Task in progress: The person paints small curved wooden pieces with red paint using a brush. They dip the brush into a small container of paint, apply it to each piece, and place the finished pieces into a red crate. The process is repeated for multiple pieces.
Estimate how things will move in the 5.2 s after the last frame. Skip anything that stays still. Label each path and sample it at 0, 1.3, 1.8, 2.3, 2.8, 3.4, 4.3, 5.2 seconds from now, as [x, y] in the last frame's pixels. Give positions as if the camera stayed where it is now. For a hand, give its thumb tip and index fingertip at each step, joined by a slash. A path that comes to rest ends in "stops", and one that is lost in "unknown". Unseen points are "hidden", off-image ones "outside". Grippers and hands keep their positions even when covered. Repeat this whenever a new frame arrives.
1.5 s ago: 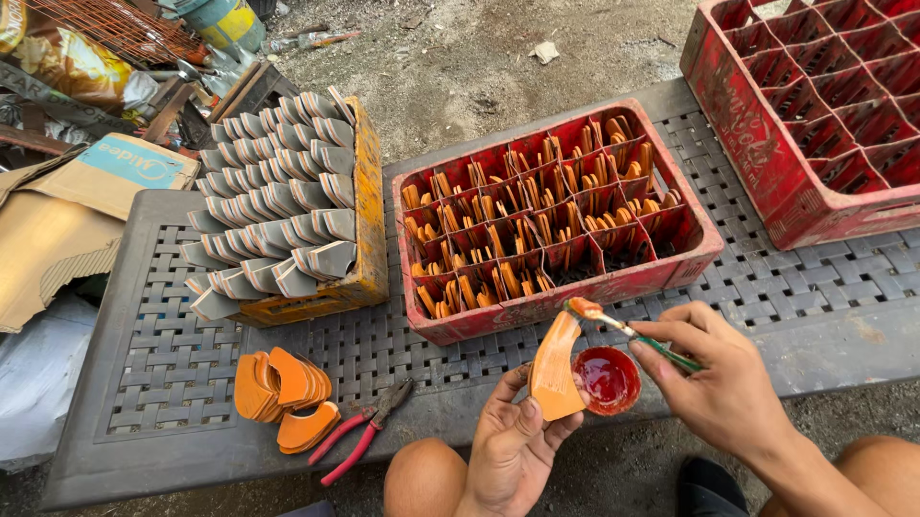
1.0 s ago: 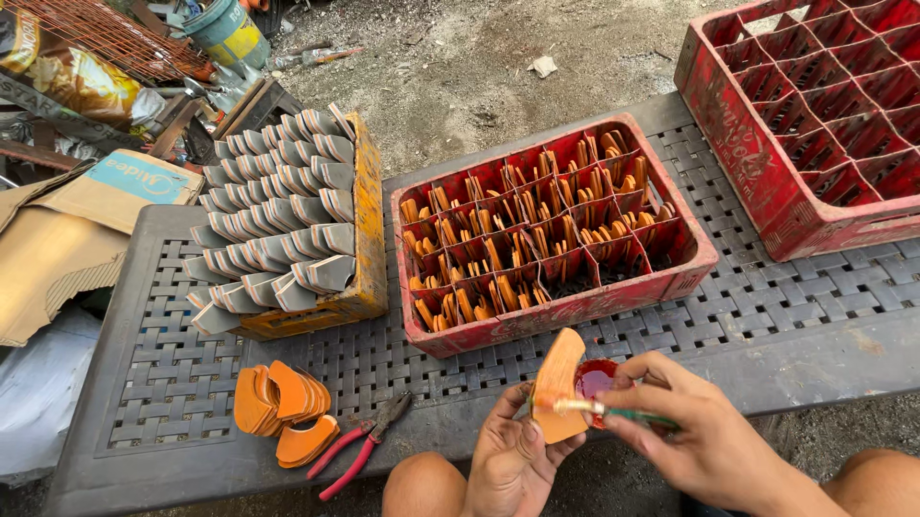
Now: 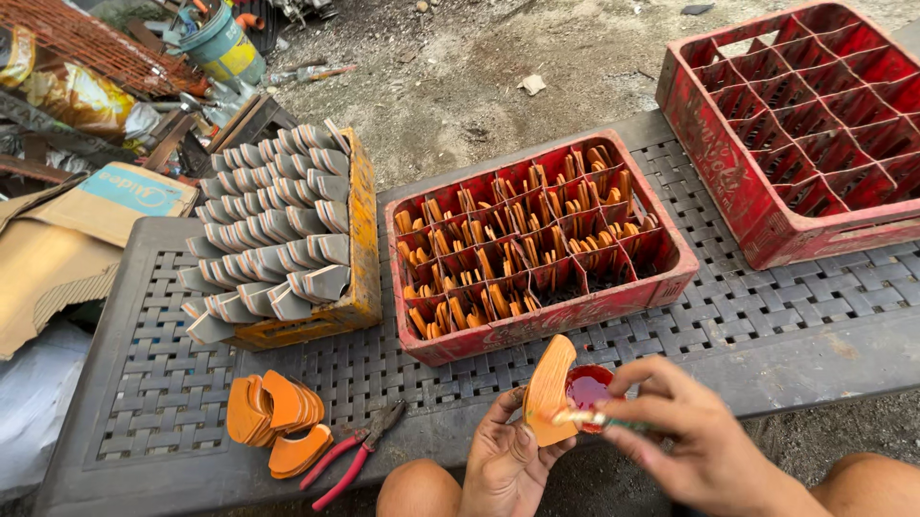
green-handled paintbrush: [604, 419] [610, 421] [644, 352] [638, 408] [609, 416] [693, 344] [669, 384] [615, 408]
curved orange wooden piece: [548, 391] [567, 380] [576, 387] [581, 395] [565, 387] [573, 403] [573, 401] [474, 377]
left hand: [526, 426]/[532, 387] [564, 427]/[538, 383] [561, 429]/[549, 393] [562, 437]/[550, 392] [562, 434]/[508, 360] [566, 448]/[525, 359] [587, 428]/[597, 381] [495, 391]/[498, 366]
right hand: [612, 434]/[602, 409] [620, 436]/[611, 410] [659, 373]/[664, 353] [642, 423]/[631, 403] [621, 435]/[613, 409] [671, 403]/[679, 344] [618, 450]/[657, 396] [632, 417]/[647, 406]

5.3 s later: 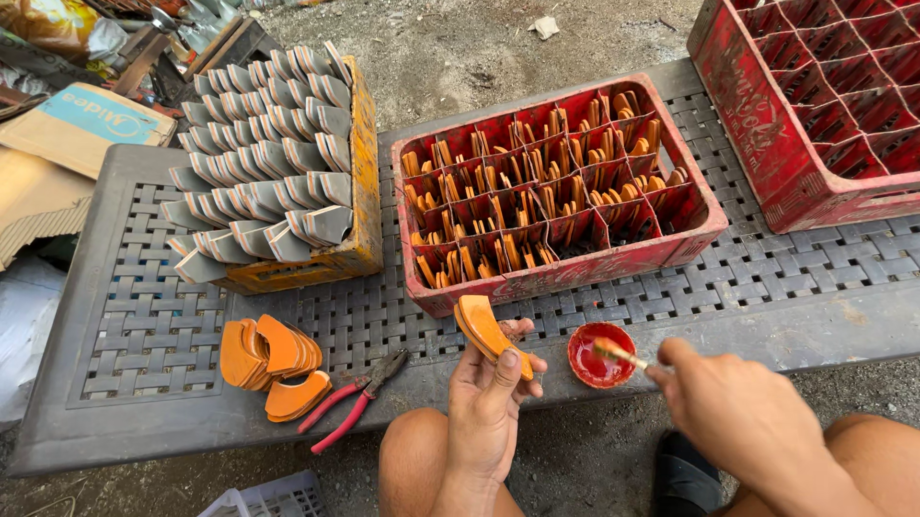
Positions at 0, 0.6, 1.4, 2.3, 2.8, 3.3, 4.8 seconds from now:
green-handled paintbrush: [638, 363] [618, 411] [648, 364] [647, 372] [630, 350] [644, 350] [641, 371]
curved orange wooden piece: [489, 336] [507, 342] [579, 390] [573, 388] [577, 393] [575, 359] [582, 361]
left hand: [511, 352]/[515, 327] [523, 357]/[536, 345] [578, 412]/[606, 411] [578, 414]/[603, 401] [582, 424]/[606, 414] [574, 389]/[556, 360] [582, 397]/[561, 365]
right hand: [662, 375]/[673, 359] [646, 404]/[650, 396] [653, 375]/[643, 360] [652, 383]/[648, 366] [646, 368]/[646, 346] [662, 372]/[670, 350] [660, 383]/[658, 357]

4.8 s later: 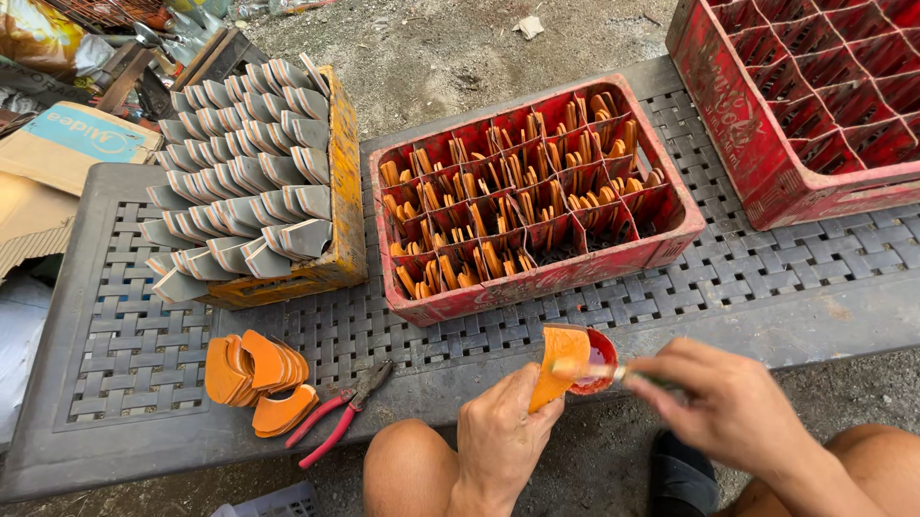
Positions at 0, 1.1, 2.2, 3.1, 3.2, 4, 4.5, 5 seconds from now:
green-handled paintbrush: [615, 373] [878, 261] [701, 355] [557, 217] [545, 217] [527, 246] [524, 235] [526, 228]
curved orange wooden piece: [558, 365] [573, 372] [542, 377] [538, 242] [537, 242] [529, 264] stops
left hand: [559, 400]/[537, 369] [589, 407]/[564, 366] [529, 403]/[547, 330] [602, 437]/[615, 417] [609, 443]/[625, 424] [617, 446]/[627, 432] [617, 449]/[631, 437] [621, 448]/[633, 438]
right hand: [634, 384]/[632, 358] [800, 312]/[845, 264] [603, 392]/[598, 352] [547, 248]/[537, 216] [541, 246]/[536, 217] [537, 257]/[542, 246] [534, 249]/[541, 234] [539, 247]/[545, 228]

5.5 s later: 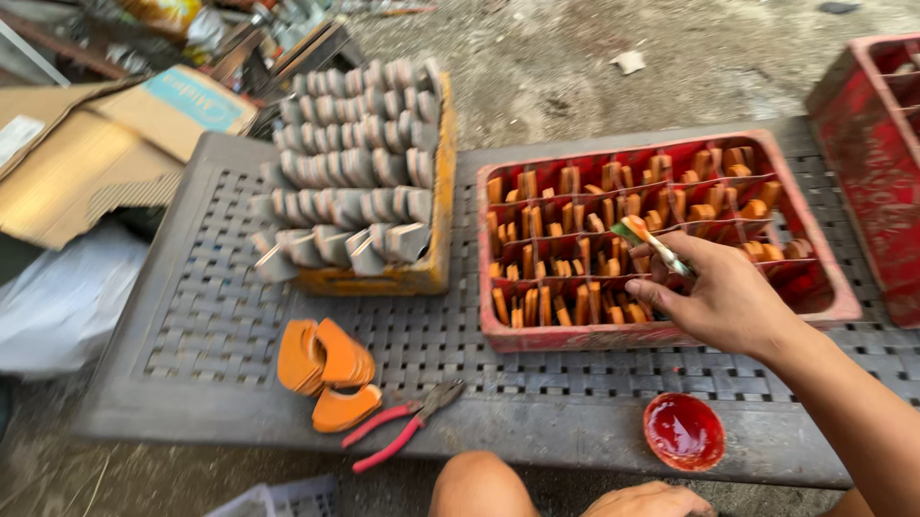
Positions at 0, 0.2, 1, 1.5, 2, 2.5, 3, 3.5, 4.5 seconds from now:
green-handled paintbrush: [655, 244] [531, 341] [339, 301] [561, 335] [815, 365] [813, 401] [855, 392] [793, 378] [728, 433]
curved orange and pale wooden piece: [338, 350] [338, 350] [353, 338] [509, 422] [691, 411] [738, 428] [755, 435] [720, 425] [618, 371]
left hand: outside/[705, 512] outside outside [484, 448]/[517, 437] [678, 433]/[667, 419] [732, 451]/[714, 429] [737, 490]/[732, 455] [721, 480]/[706, 446] [637, 423]/[613, 401]
right hand: [629, 294]/[640, 254] [521, 368]/[517, 329] [345, 343]/[375, 329] [519, 410]/[500, 396] [737, 395]/[721, 384] [753, 428]/[737, 379] [778, 426]/[742, 372] [763, 406]/[764, 358] [767, 460]/[767, 449]

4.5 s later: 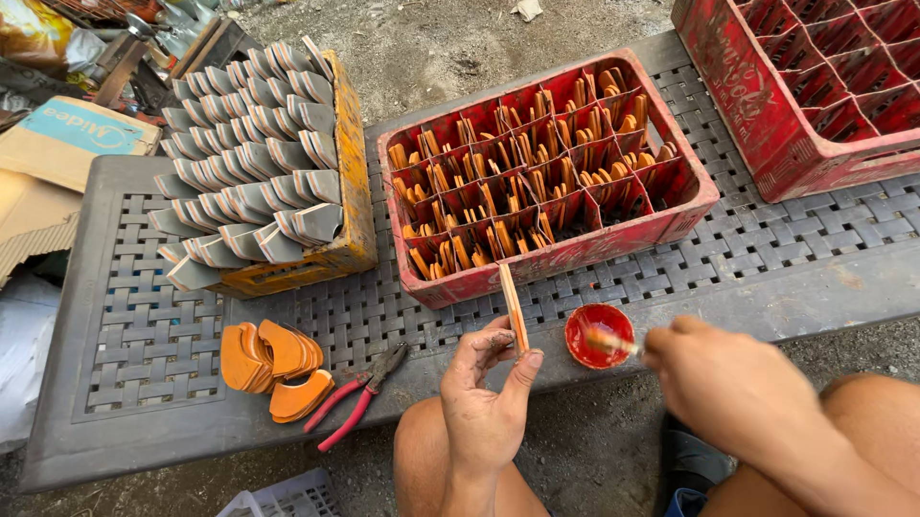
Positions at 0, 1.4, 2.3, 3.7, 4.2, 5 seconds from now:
green-handled paintbrush: [625, 346] [629, 379] [652, 309] [689, 312] [658, 331] [686, 299]
curved orange and pale wooden piece: [513, 310] [517, 310] [584, 333] [586, 333] [589, 328] [607, 346]
left hand: [537, 353]/[516, 338] [538, 352]/[519, 339] [560, 361]/[565, 332] [598, 376]/[562, 331] [592, 371]/[555, 321] [590, 385]/[576, 328]
right hand: [657, 361]/[659, 352] [645, 390]/[647, 351] [658, 326]/[656, 303] [724, 336]/[723, 304] [678, 347]/[673, 324] [698, 327]/[700, 306]

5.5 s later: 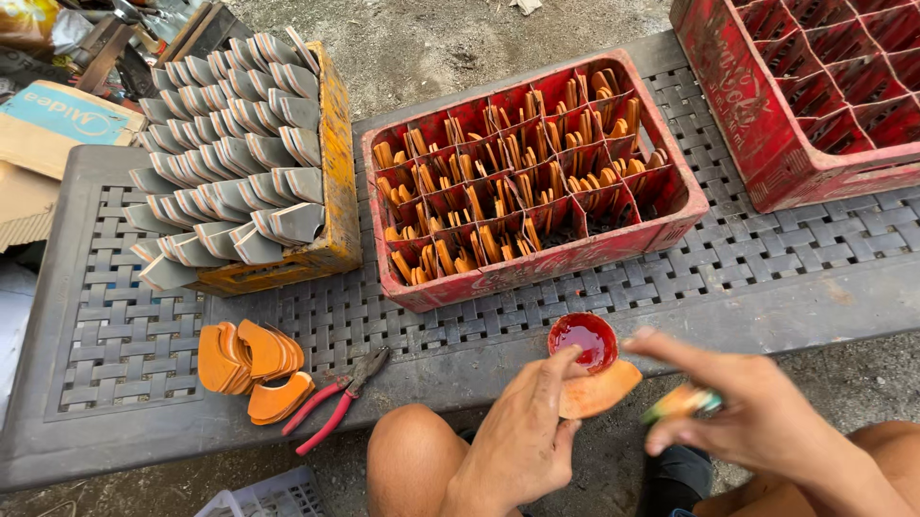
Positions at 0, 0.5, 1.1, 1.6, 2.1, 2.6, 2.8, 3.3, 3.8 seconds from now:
green-handled paintbrush: [683, 405] [638, 445] [661, 344] [636, 390] [645, 335] [630, 387] [665, 332] [693, 329] [650, 344]
curved orange and pale wooden piece: [597, 391] [593, 415] [566, 373] [594, 396] [598, 402] [590, 400] [581, 394] [579, 355] [576, 350]
left hand: [571, 425]/[572, 344] [566, 441]/[572, 347] [554, 393]/[592, 378] [579, 423]/[618, 405] [586, 427]/[618, 416] [580, 426]/[612, 410] [575, 425]/[605, 402] [580, 384]/[557, 349] [575, 377]/[553, 345]
right hand: [660, 431]/[641, 330] [656, 453]/[619, 375] [669, 392]/[656, 348] [660, 394]/[643, 371] [677, 367]/[669, 341] [662, 397]/[648, 368] [675, 365]/[676, 341] [710, 352]/[719, 319] [653, 359]/[663, 342]

